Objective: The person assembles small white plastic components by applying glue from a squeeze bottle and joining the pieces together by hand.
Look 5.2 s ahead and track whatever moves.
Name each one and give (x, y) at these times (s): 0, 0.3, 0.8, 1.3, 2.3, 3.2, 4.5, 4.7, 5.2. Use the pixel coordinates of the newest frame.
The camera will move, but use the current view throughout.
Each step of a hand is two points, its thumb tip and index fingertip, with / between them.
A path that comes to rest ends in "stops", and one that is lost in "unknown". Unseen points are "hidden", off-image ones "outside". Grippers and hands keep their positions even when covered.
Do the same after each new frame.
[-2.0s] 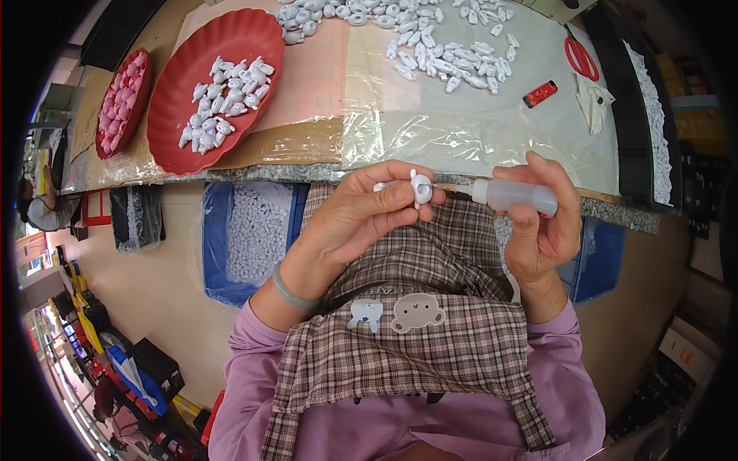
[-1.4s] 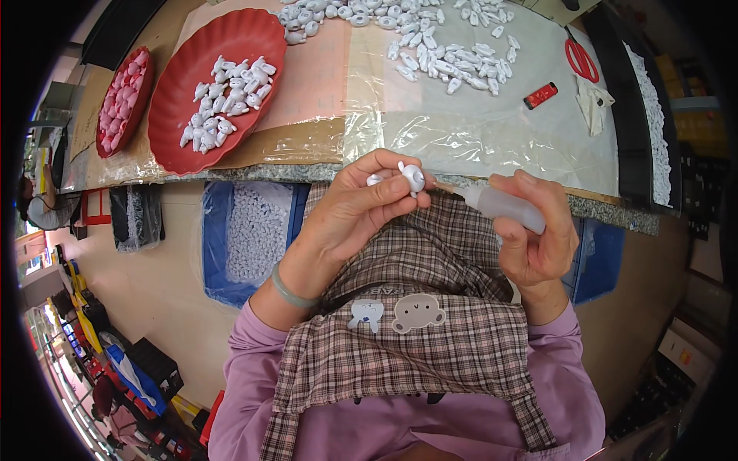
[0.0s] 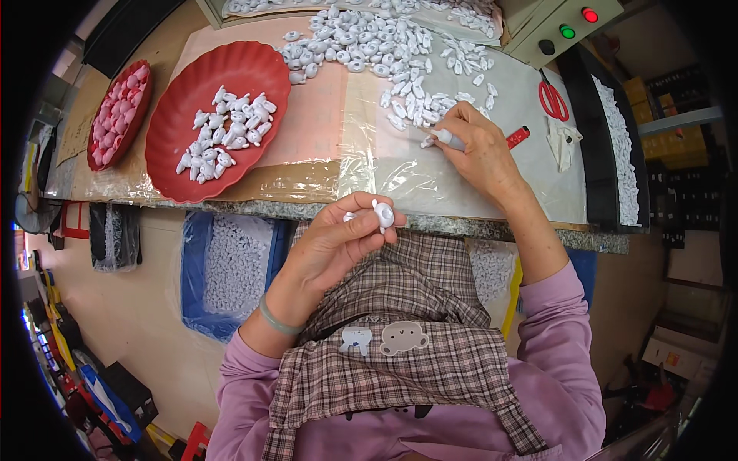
translucent glue squeeze bottle: (450, 139) (443, 142) (469, 162) (446, 221) (447, 243) (469, 221) (456, 216) (453, 220) (443, 240)
white plastic figurine body: (384, 214) (375, 211) (381, 209) (391, 215) (398, 234) (357, 149) (384, 183) (383, 186) (379, 195)
small white plastic limb piece: (428, 142) (424, 145) (429, 164) (406, 221) (408, 238) (364, 159) hidden hidden hidden
white plastic figurine: (349, 217) (341, 215) (344, 215) (352, 220) (360, 238) (338, 154) (367, 188) (365, 190) (364, 201)
left hand: (372, 212)/(385, 206) (362, 210)/(377, 200) (370, 209)/(385, 193) (386, 221)/(393, 203) (400, 243)/(401, 223) (349, 116)/(362, 131) (410, 202)/(413, 182) (408, 204)/(410, 184) (397, 202)/(405, 176)
right hand: (446, 139)/(442, 127) (438, 147)/(433, 133) (437, 168)/(436, 156) (415, 219)/(415, 210) (413, 238)/(417, 235) (439, 215)/(438, 203) (425, 207)/(429, 194) (422, 213)/(428, 200) (414, 239)/(424, 215)

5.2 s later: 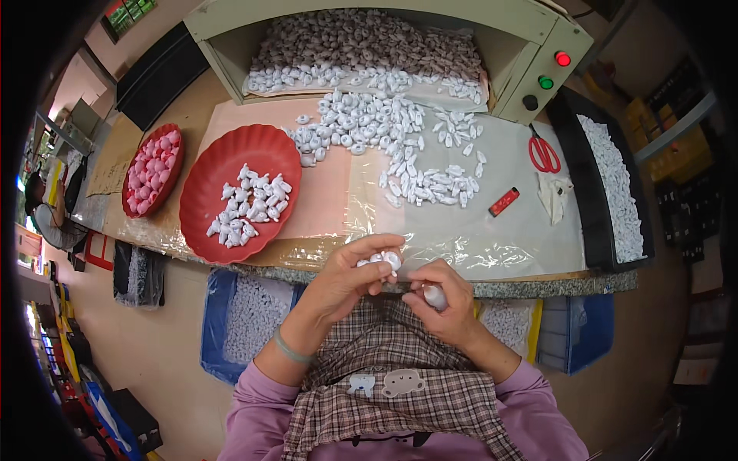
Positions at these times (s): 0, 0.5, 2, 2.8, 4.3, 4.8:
translucent glue squeeze bottle: (434, 296) (457, 267) (460, 277) (454, 286) (465, 214) (462, 232)
white plastic figurine body: (376, 259) (365, 255) (377, 275) (373, 270) stops
white plastic figurine body: (392, 260) (383, 255) (395, 276) (388, 270) stops
left hand: (390, 265)/(399, 242) (375, 259)/(388, 239) (386, 278)/(399, 262) (383, 275)/(385, 263) (378, 275)/(385, 263) (379, 273)/(392, 258)
right hand: (409, 296)/(415, 275) (446, 272)/(450, 253) (459, 287)/(471, 242) (438, 300)/(462, 262) (450, 219)/(450, 208) (445, 230)/(446, 219)

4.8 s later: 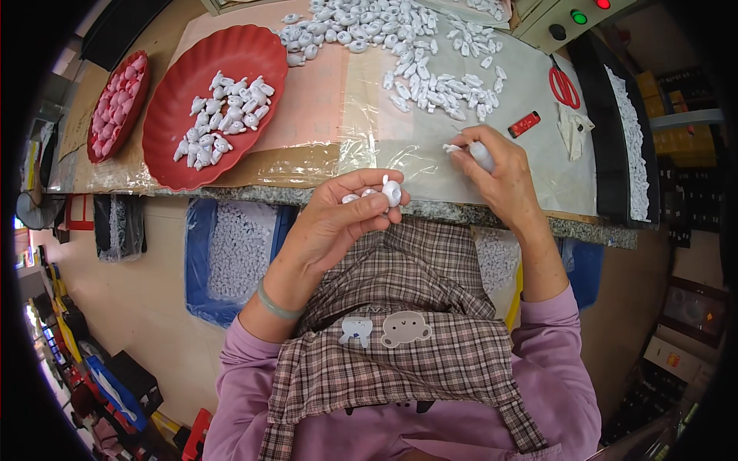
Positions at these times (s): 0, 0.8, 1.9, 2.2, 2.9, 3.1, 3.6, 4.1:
translucent glue squeeze bottle: (481, 156) (461, 207) (454, 221) (467, 207) (432, 171) (406, 149) (354, 130) (364, 147)
white plastic figurine body: (392, 192) (402, 204) (400, 210) (373, 187) hidden hidden hidden hidden
small white plastic limb piece: (451, 149) (415, 208) (411, 213) (389, 187) hidden hidden hidden hidden
white plastic figurine: (351, 199) (358, 207) (356, 212) (335, 200) hidden hidden hidden hidden
left hand: (384, 197)/(398, 180) (401, 216)/(405, 193) (399, 219)/(404, 199) (367, 193)/(378, 173) (347, 154)/(361, 96) (402, 172)/(383, 93) (373, 137)/(374, 104) (376, 150)/(383, 115)
right hand: (461, 151)/(462, 138) (421, 210)/(428, 203) (416, 216)/(422, 209) (439, 203)/(437, 178) (417, 177)/(409, 144) (388, 154)/(387, 123) (460, 35)/(459, 12) outside

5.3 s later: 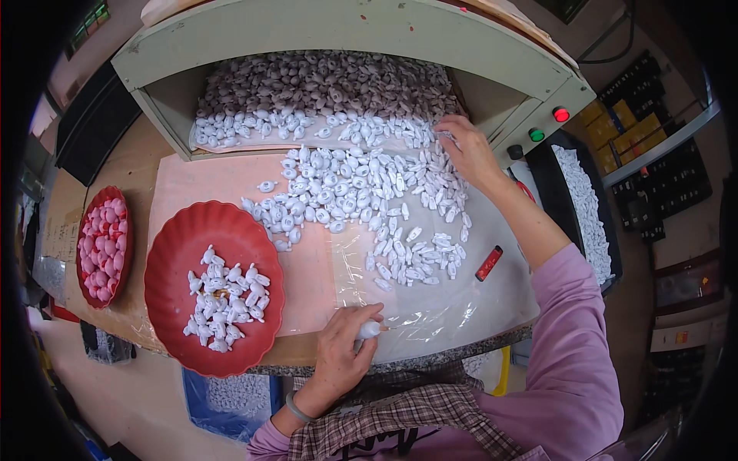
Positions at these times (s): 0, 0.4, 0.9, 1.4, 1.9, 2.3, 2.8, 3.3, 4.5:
translucent glue squeeze bottle: (368, 331) (369, 333) (370, 333) (379, 336) stops
left hand: (373, 331)/(380, 306) (373, 333)/(379, 307) (373, 335)/(380, 306) (376, 340)/(383, 310) stops
right hand: (444, 140)/(438, 126) (426, 105)/(423, 89) (400, 69)/(400, 55) (340, 50)/(348, 40) (285, 60)/(305, 46) (233, 69)/(249, 50) (365, 49)/(365, 31) (349, 58)/(341, 42) (378, 88)/(365, 77)

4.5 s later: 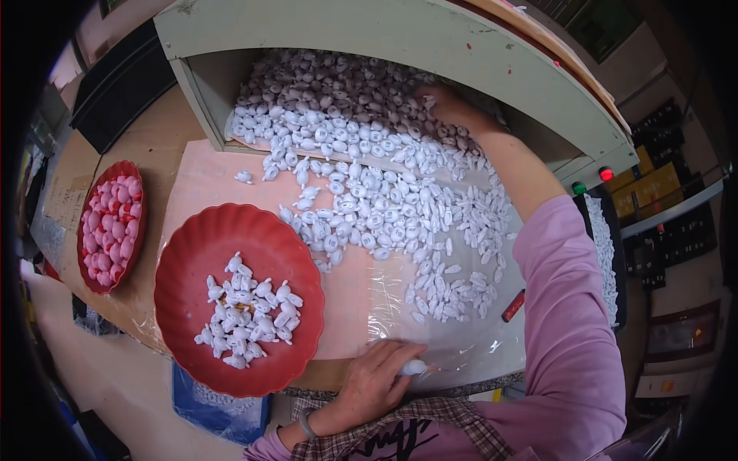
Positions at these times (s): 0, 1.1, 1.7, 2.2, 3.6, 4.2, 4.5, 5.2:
right hand: (428, 109)/(416, 96) (457, 139)/(441, 117) (427, 146)/(429, 131) (462, 203)/(458, 196) (440, 131)/(430, 122) (422, 79)/(421, 68) (453, 67)/(457, 56) (435, 71)/(427, 57)

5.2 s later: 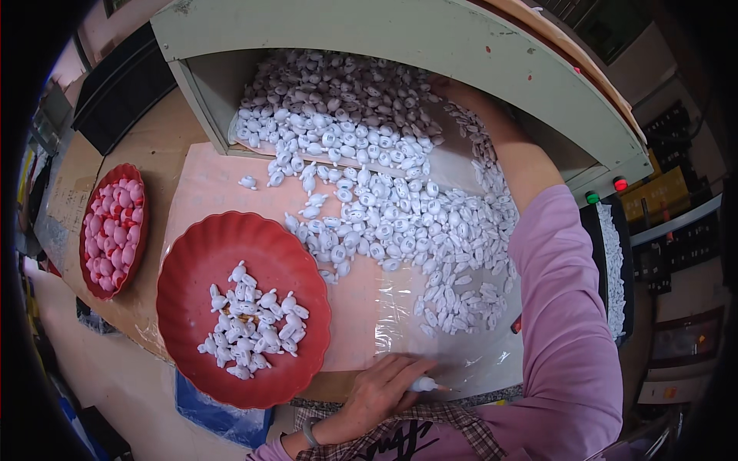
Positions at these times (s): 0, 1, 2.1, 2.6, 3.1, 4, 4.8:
translucent glue squeeze bottle: (421, 385) (423, 375) (421, 372) (419, 370) (414, 369) (449, 395) (519, 370)
left hand: (417, 388)/(431, 360) (415, 378)/(432, 357) (419, 374)/(431, 356) (418, 372)/(432, 355) (416, 371)/(428, 356) (451, 401)/(457, 351) (476, 312)/(488, 301)
right hand: (457, 73)/(450, 58) (416, 149)/(405, 136) (417, 140)/(422, 124) (473, 215)/(465, 204) (513, 245)/(502, 237) (453, 408)/(447, 385) (525, 375)/(512, 353)

